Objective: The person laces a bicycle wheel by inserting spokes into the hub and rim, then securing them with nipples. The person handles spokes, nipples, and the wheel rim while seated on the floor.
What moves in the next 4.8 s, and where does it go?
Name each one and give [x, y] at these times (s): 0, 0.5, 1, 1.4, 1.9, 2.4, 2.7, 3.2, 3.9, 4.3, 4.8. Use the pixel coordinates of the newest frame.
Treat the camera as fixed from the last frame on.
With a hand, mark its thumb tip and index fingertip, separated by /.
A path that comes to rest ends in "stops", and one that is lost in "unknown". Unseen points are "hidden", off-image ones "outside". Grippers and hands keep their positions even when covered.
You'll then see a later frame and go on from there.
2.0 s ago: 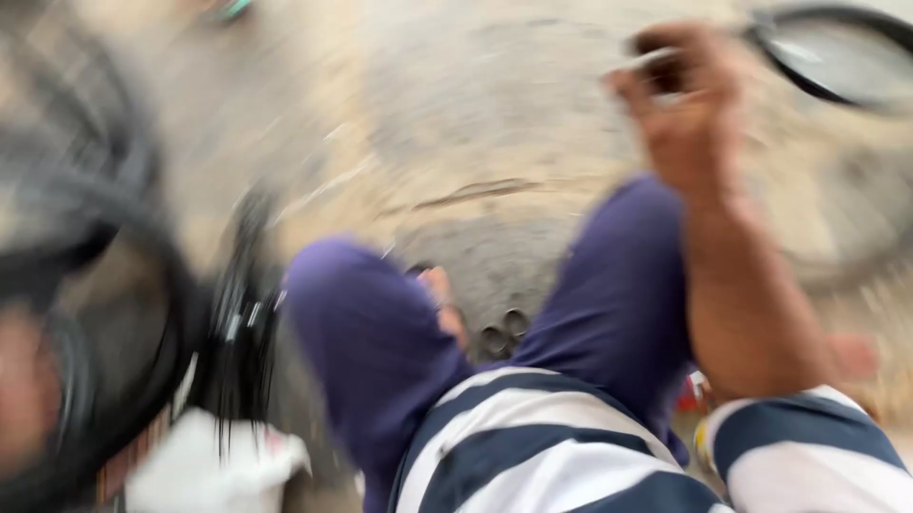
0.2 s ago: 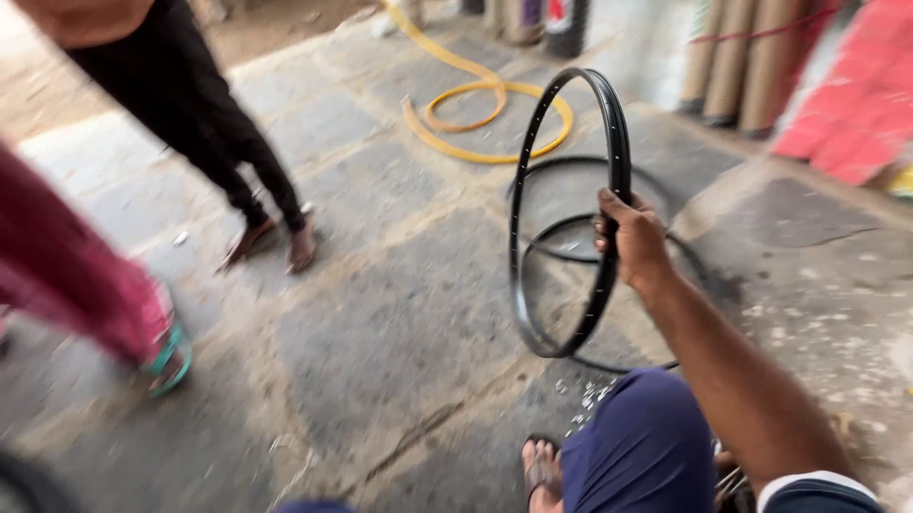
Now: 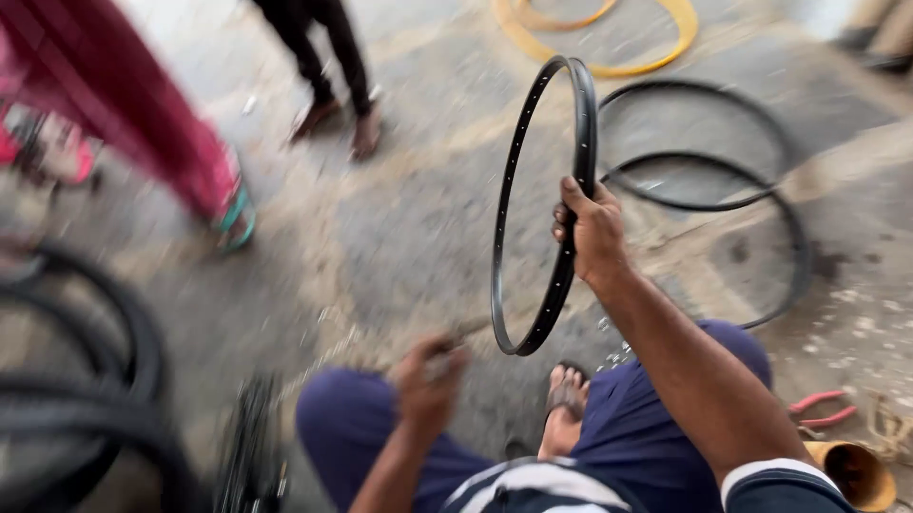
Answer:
black bicycle rim: [544, 207] [456, 247] [460, 244] [467, 244] [480, 241] [475, 241] [466, 232] [463, 254] [438, 296] [450, 289] [450, 289]
right hand: [567, 177]/[569, 193] [497, 340]/[477, 312] [489, 378]/[487, 358] [483, 375]/[493, 372] [488, 384]/[501, 381] [492, 383]/[493, 372] [533, 377]/[524, 341] [618, 368]/[633, 343] [688, 392]/[698, 392] unknown

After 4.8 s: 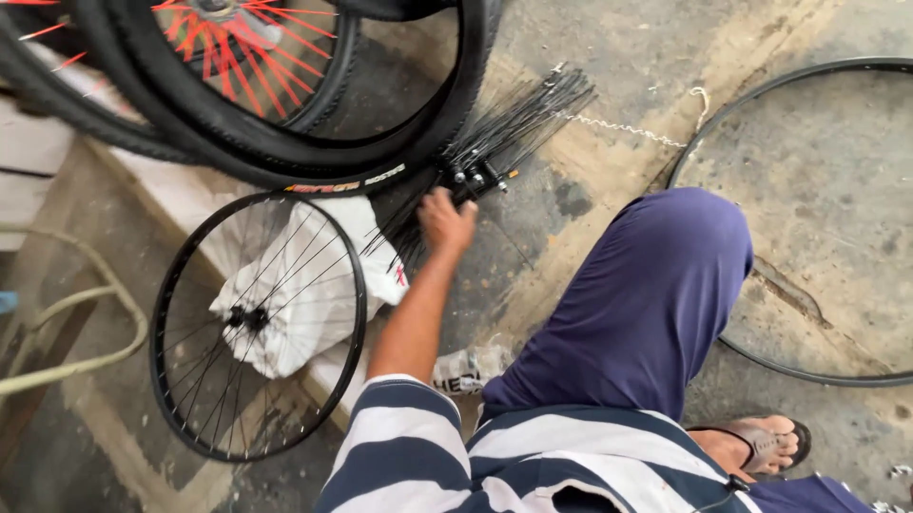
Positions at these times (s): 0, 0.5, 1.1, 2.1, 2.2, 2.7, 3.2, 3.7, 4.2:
black hub with spokes: [459, 180] [467, 176] [444, 173] outside hidden outside outside outside [759, 279]
left hand: [476, 204]/[449, 187] [480, 177]/[455, 144] [444, 162]/[429, 129] unknown

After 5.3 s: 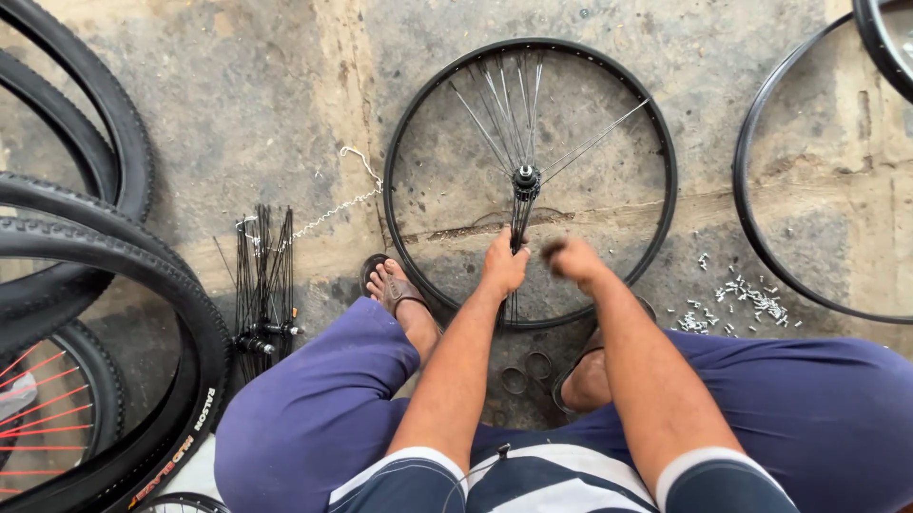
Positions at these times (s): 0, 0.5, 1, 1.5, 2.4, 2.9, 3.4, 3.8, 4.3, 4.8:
left hand: [530, 243]/[522, 230] [525, 252]/[525, 241] [518, 245]/[516, 235] [523, 253]/[509, 232] [538, 234]/[520, 234] [536, 238]/[517, 230] [527, 228]/[517, 225] [527, 223]/[529, 227] [526, 221]/[531, 228] [518, 219]/[501, 213]
right hand: [539, 261]/[528, 251] [523, 206]/[519, 199] [534, 206]/[538, 203] [537, 183]/[533, 193] [547, 200]/[547, 187] [525, 206]/[535, 183] [517, 204]/[523, 186] [525, 201]/[529, 187] [523, 200]/[528, 185] [518, 208]/[526, 203]

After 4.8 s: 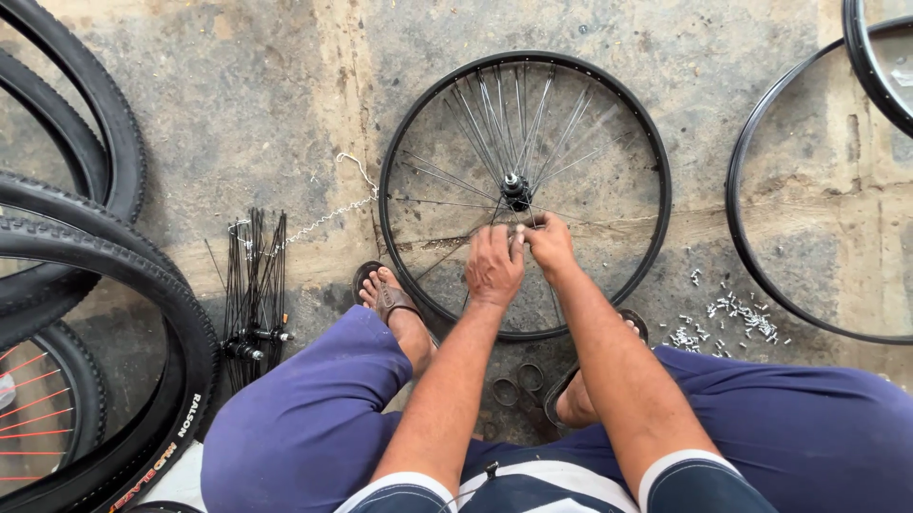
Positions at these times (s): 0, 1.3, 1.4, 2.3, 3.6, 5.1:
black bicycle rim: [525, 195] [524, 187] [526, 166] [586, 250] [623, 256] [570, 206]
black hub with spokes: [515, 191] [516, 186] [518, 185] [519, 173] [521, 187] [518, 192]
left hand: [513, 232]/[496, 225] [547, 246]/[525, 223] [547, 243]/[524, 220] [555, 256]/[527, 231] [553, 263]/[532, 244] [544, 266]/[524, 248]
right hand: [514, 221]/[521, 216] [655, 215]/[690, 219] [663, 188]/[701, 196] [762, 230]/[739, 254] [850, 193]/[835, 189] [728, 193]/[716, 218]

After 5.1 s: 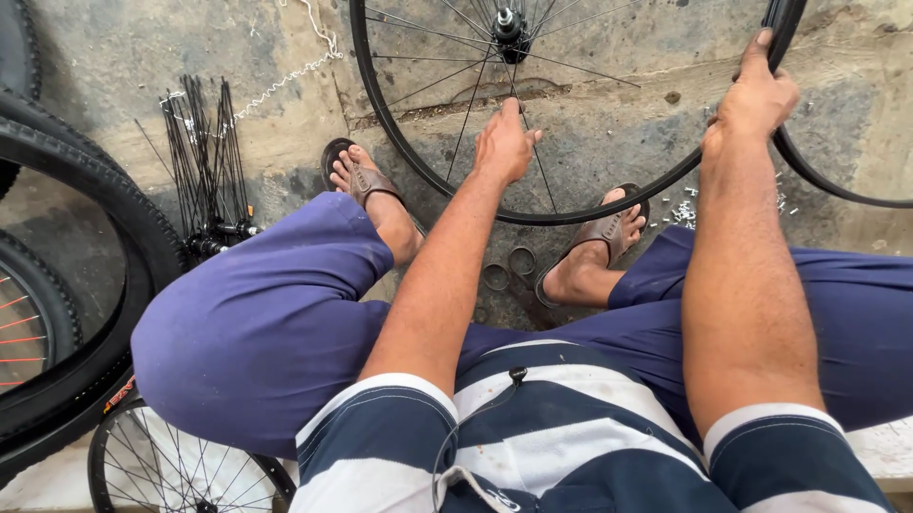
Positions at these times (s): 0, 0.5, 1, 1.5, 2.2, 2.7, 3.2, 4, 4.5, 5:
black bicycle rim: [573, 50] [576, 47] [576, 48] [574, 48] [547, 34] outside outside outside outside outside
handful of silver spoke nipples: hidden hidden hidden hidden hidden hidden [769, 203] [744, 223] [729, 235] [906, 256]
left hand: [539, 131]/[516, 111] [541, 134]/[518, 110] [536, 135]/[515, 114] [530, 141]/[509, 122] [556, 168]/[523, 119] [517, 170]/[558, 134] [530, 183]/[557, 130] [530, 153]/[561, 114] [553, 134]/[574, 99] [557, 126]/[573, 103]
right hand: [771, 18]/[748, 57] [769, 26]/[748, 61] [766, 29]/[748, 63] [767, 31]/[748, 64] outside unknown

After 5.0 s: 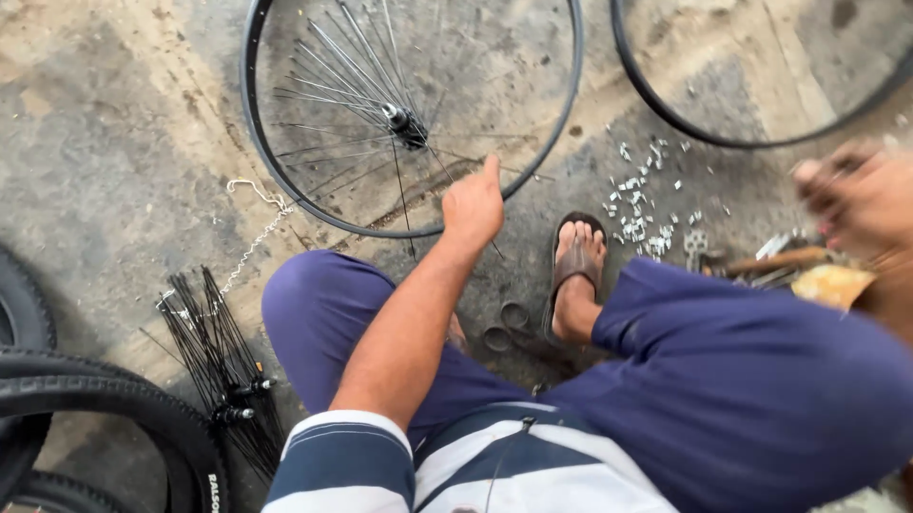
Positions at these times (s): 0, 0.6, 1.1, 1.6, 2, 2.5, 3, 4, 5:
handful of silver spoke nipples: [827, 178] [580, 202] [564, 189] [563, 188] [564, 189] [566, 189] [568, 186] [565, 180] [564, 224]
left hand: [486, 191]/[490, 167] [493, 187]/[495, 167] [490, 196]/[492, 167] [489, 196]/[493, 170] [489, 198]/[492, 159] [509, 204]/[491, 186] [511, 205]/[493, 194] [519, 237]/[505, 194] [544, 213]/[543, 171]
right hand: [800, 170]/[815, 175] [574, 183]/[574, 185] [560, 178]/[558, 172] [561, 175]/[555, 185] [564, 162]/[556, 188] [565, 162]/[557, 192] [567, 162]/[560, 189] [564, 160]/[559, 187] [561, 217]/[563, 213]

